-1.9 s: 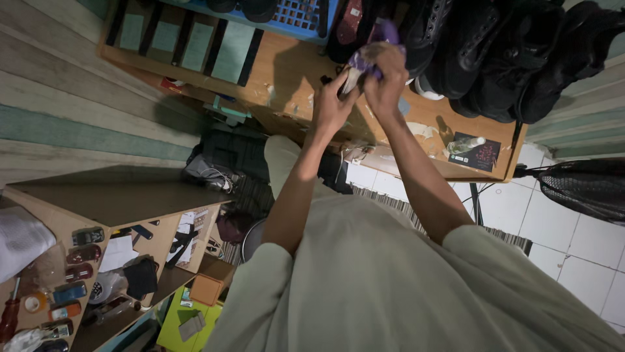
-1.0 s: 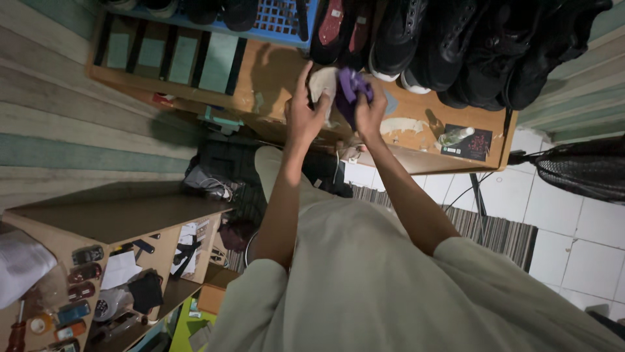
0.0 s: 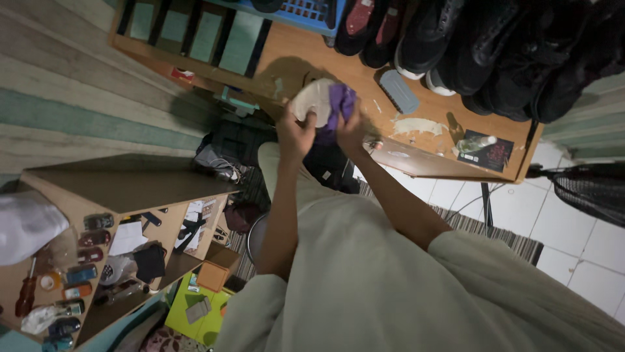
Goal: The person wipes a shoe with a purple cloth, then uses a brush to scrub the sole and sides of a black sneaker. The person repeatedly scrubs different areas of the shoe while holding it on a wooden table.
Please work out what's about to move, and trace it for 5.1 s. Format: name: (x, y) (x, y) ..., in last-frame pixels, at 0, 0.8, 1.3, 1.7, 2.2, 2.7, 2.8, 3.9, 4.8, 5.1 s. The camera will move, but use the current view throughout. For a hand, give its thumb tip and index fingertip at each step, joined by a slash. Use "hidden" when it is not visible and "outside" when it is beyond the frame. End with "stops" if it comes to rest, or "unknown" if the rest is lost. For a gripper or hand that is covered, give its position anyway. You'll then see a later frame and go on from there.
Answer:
purple cloth: (339, 106) (325, 90) (302, 104) stops
black shoe with white sole: (312, 101) (285, 118) (252, 146) (231, 132) (211, 91) (198, 72) (192, 74) outside outside outside
left hand: (313, 111)/(305, 100) (280, 123)/(269, 117) (228, 157)/(224, 147) (165, 176)/(164, 163) (138, 164)/(121, 141) (109, 119)/(100, 112) (104, 114)/(94, 108) outside outside outside
right hand: (340, 112)/(356, 95) (313, 136)/(316, 105) (251, 175)/(246, 127) (220, 178)/(217, 151) (188, 120)/(180, 120) (173, 91)/(178, 104) (167, 86)/(172, 101) outside outside outside

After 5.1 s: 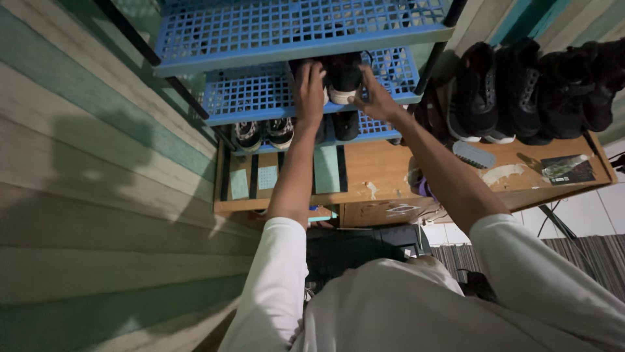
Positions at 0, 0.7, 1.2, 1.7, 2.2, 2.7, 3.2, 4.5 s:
purple cloth: (420, 183) (420, 183) (420, 183) (420, 183) (513, 241) (546, 240) (576, 235) outside
black shoe with white sole: (307, 78) (300, 77) (300, 84) (325, 115) stops
gray scrub brush: (473, 154) (473, 154) (473, 154) (473, 154) (473, 154) outside outside outside
left hand: (322, 71)/(318, 64) (318, 89)/(282, 72) (317, 98)/(280, 85) (377, 165)/(347, 147) (513, 259)/(511, 252) (564, 248)/(540, 209) (581, 251)/(561, 230) outside
right hand: (347, 99)/(351, 69) (343, 100)/(339, 68) (340, 115)/(354, 72) (404, 178)/(399, 158) (545, 262)/(537, 251) outside outside outside

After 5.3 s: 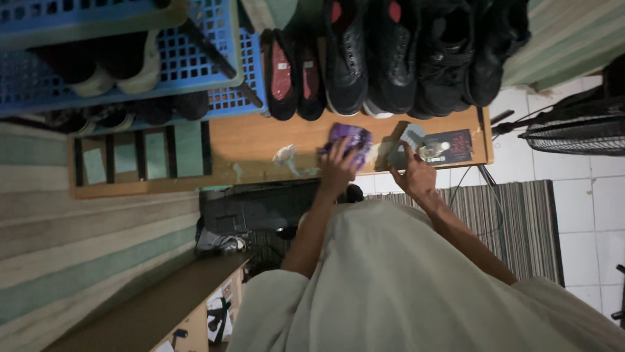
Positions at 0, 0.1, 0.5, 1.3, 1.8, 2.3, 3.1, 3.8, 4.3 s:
purple cloth: (348, 144) (317, 141) (240, 149) (262, 138) stops
gray scrub brush: (407, 145) (409, 143) (402, 139) (413, 123) (419, 132) stops
black sneaker with red insole: (394, 56) (394, 56) (394, 56) (394, 56) (360, 63) (351, 60) (342, 165) (355, 157) (340, 151)
left hand: (359, 161)/(354, 150) (329, 155)/(325, 144) (260, 159)/(248, 151) (382, 88)/(383, 86) (385, 48)/(386, 30) (369, 44)/(371, 33) (334, 147)/(334, 138) (359, 184)/(348, 153) (341, 175)/(327, 150)
right hand: (391, 167)/(404, 141) (391, 166)/(405, 139) (392, 161)/(400, 141) (394, 151)/(393, 141) (418, 163)/(416, 157) (411, 165)/(408, 158) (366, 184)/(365, 145) (376, 149)/(352, 154) (367, 166)/(365, 166)

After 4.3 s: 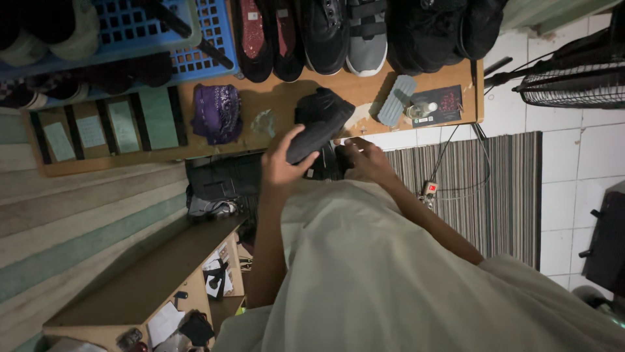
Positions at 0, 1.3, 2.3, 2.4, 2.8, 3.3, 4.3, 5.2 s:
gray scrub brush: (396, 100) (371, 96) (332, 130) (335, 134) (332, 142) (329, 138) (262, 170) (289, 116)
black sneaker with red insole: (319, 123) (328, 108) (289, 116) (295, 118) (306, 121) (303, 122) (303, 117) (302, 112)
left hand: (315, 153)/(300, 125) (327, 144)/(320, 110) (289, 155)/(284, 126) (291, 154)/(288, 124) (298, 144)/(297, 117) (296, 144)/(289, 119) (311, 140)/(292, 101) (317, 133)/(300, 102)
right hand: (348, 141)/(347, 139) (373, 125)/(375, 115) (362, 137)/(365, 130) (364, 140)/(366, 124) (358, 133)/(358, 122) (351, 131)/(356, 112) (330, 146)/(339, 113) (358, 117)/(348, 88)

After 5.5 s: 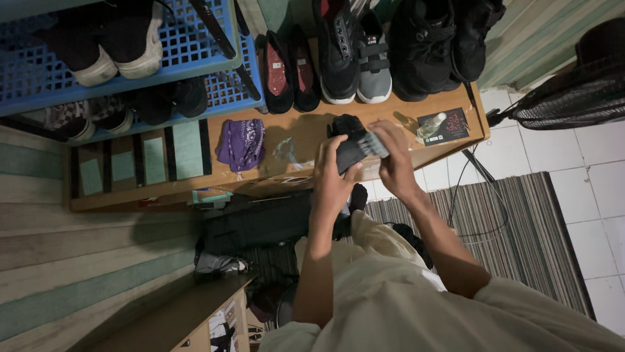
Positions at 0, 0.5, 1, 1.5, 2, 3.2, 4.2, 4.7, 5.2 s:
gray scrub brush: (374, 145) (394, 147) (393, 143) (379, 139) (375, 134) (359, 125) (359, 97) (348, 117) (351, 128)
black sneaker with red insole: (349, 143) (364, 146) (363, 143) (355, 140) (352, 140) (327, 141) (324, 111) (318, 131) (316, 137)
left hand: (360, 164)/(344, 137) (376, 169)/(367, 137) (376, 164)/(364, 128) (372, 155)/(356, 118) (364, 153)/(344, 105) (353, 150)/(339, 117) (349, 122)/(339, 92) (341, 141)/(329, 110) (357, 149)/(341, 116)
right hand: (388, 159)/(371, 129) (401, 159)/(392, 129) (404, 155)/(390, 127) (394, 155)/(377, 127) (390, 151)/(372, 121) (372, 143)/(343, 129) (370, 122)/(333, 102) (358, 138)/(327, 121) (357, 148)/(324, 137)

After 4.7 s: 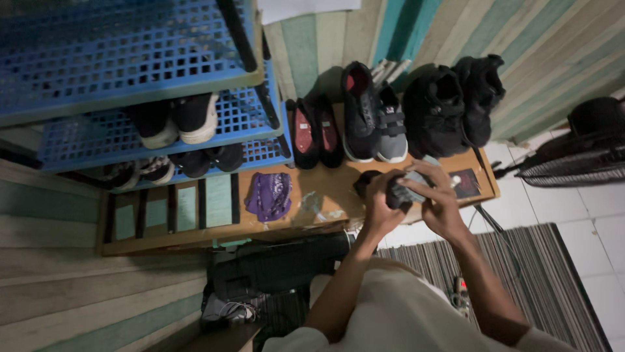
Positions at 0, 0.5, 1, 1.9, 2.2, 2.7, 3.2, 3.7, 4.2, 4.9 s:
gray scrub brush: (418, 179) (426, 190) (462, 191) (469, 193) (479, 175) (476, 185) (467, 179) (460, 176) (454, 177) (448, 178)
black sneaker with red insole: (388, 189) (386, 195) (415, 198) (446, 192) (457, 194) (451, 204) (444, 201) (442, 197) (444, 199) (433, 198)
left hand: (410, 199)/(401, 172) (425, 207)/(413, 179) (457, 206)/(446, 181) (457, 199)/(448, 173) (456, 211)/(445, 165) (466, 205)/(425, 182) (452, 196)/(416, 186) (454, 193)/(414, 176) (428, 181)/(408, 174) (421, 185)/(397, 179)
right hand: (425, 197)/(401, 182) (428, 207)/(402, 198) (469, 208)/(440, 192) (476, 205)/(461, 187) (478, 193)/(483, 165) (470, 195)/(477, 169) (470, 190)/(461, 172) (460, 187)/(458, 164) (459, 184)/(458, 157) (454, 192)/(449, 161)

